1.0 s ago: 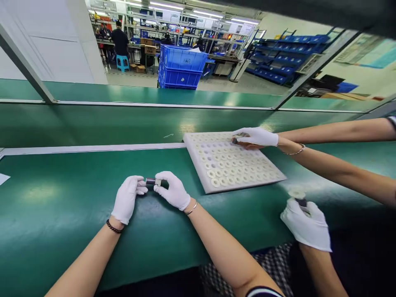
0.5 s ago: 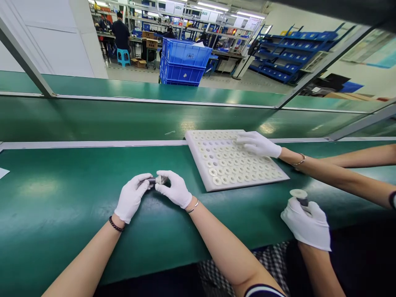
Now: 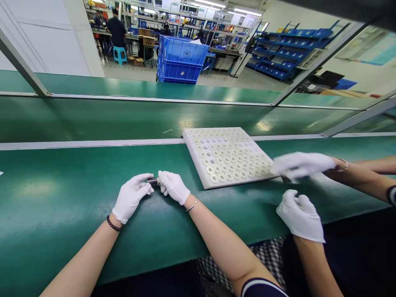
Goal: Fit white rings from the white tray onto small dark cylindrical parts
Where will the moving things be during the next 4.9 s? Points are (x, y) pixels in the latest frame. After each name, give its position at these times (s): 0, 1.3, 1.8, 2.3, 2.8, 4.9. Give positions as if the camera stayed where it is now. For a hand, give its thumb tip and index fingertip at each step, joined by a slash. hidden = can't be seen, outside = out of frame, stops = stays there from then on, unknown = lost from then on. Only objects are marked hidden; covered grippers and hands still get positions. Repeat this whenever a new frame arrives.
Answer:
dark cylindrical part with white ring: (154, 181) (149, 182) (152, 184) (150, 178) (168, 169) hidden
left hand: (151, 184)/(151, 176) (141, 175)/(140, 174) (153, 188)/(152, 178) (149, 180)/(148, 177) (149, 183)/(153, 182) (153, 188)/(157, 185)
right hand: (159, 172)/(159, 185) (146, 189)/(147, 179) (159, 172)/(156, 186) (157, 175)/(152, 171) (170, 164)/(169, 158) unknown

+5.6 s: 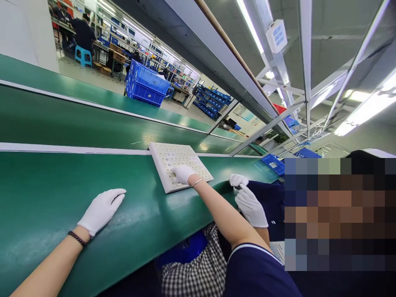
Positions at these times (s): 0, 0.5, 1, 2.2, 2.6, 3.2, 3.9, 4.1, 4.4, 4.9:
dark cylindrical part with white ring: (174, 175) (169, 170) (115, 187) (119, 186) (119, 188) (120, 189) (118, 187) (119, 186) stops
left hand: (123, 195)/(125, 193) (127, 197)/(129, 190) (118, 188)/(117, 185) (120, 190)/(118, 180) (122, 191)/(121, 184) (119, 185)/(116, 186) (114, 182)/(114, 181) (114, 182)/(114, 181) (116, 183)/(116, 182) (119, 185)/(117, 182)
right hand: (176, 179)/(173, 174) (169, 171)/(167, 169) (121, 181)/(118, 184) (119, 193)/(119, 180) (125, 184)/(121, 188) (115, 195)/(117, 188) (127, 180)/(122, 181) (124, 183)/(119, 182) (127, 177)/(122, 186) (127, 180)/(121, 178)

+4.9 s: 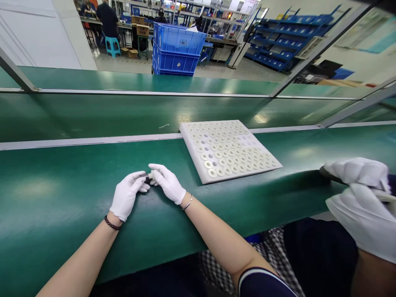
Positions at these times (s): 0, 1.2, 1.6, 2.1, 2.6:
left hand: (145, 177)/(145, 173) (151, 184)/(150, 175) (151, 184)/(151, 175) (151, 184)/(150, 175) (146, 179)/(150, 179)
right hand: (153, 172)/(149, 169) (154, 167)/(152, 179) stops

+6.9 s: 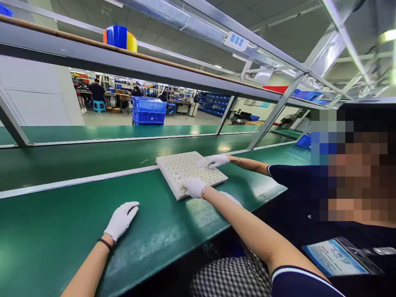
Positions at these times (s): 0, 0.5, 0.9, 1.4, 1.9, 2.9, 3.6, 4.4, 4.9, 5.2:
dark cylindrical part with white ring: (185, 187) (157, 196) (129, 205) (136, 210) (135, 202) (137, 202) (135, 202) (137, 207) (134, 203) (169, 174)
left hand: (136, 208)/(139, 205) (138, 207)/(141, 204) (134, 205)/(135, 199) (139, 209)/(140, 212) (132, 200)/(136, 203) (132, 199)/(134, 201) (130, 198)/(134, 200) (139, 207)/(139, 201) stops

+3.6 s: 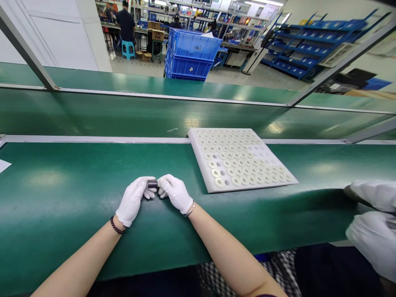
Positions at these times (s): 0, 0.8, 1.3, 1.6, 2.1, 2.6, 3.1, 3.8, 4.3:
dark cylindrical part with white ring: (154, 184) (156, 191) (153, 185) (208, 157) hidden hidden hidden hidden hidden
left hand: (149, 180)/(154, 180) (159, 193)/(159, 183) (154, 189)/(151, 181) (155, 190)/(156, 184) (159, 192)/(159, 187) (158, 194)/(160, 189) (159, 195)/(161, 190) stops
right hand: (160, 179)/(158, 185) (160, 180)/(152, 180) (157, 185)/(154, 176) (210, 154)/(211, 148) (214, 154)/(213, 149) (207, 162)/(216, 152) (230, 186)/(231, 175) (227, 184)/(238, 185) (242, 174)/(241, 177)

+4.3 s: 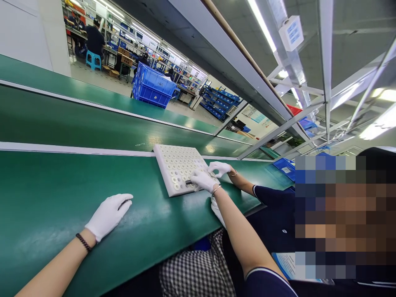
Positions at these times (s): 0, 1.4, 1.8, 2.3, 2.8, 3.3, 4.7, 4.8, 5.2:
dark cylindrical part with white ring: (190, 181) (125, 189) (126, 189) (125, 188) (126, 188) (125, 189) (124, 192) (124, 192) (129, 188)
left hand: (130, 202)/(132, 199) (127, 192)/(123, 187) (127, 191)/(124, 185) (126, 191)/(124, 185) (126, 191)/(123, 185) (126, 192)/(123, 187) (118, 183)/(123, 190) (118, 183)/(124, 190) (126, 189)/(123, 184)
right hand: (191, 179)/(191, 181) (128, 193)/(125, 184) (128, 194)/(125, 184) (128, 193)/(127, 183) (128, 194)/(128, 182) (127, 196)/(127, 185) (125, 201)/(126, 188) (126, 199)/(126, 187) (128, 194)/(128, 181)

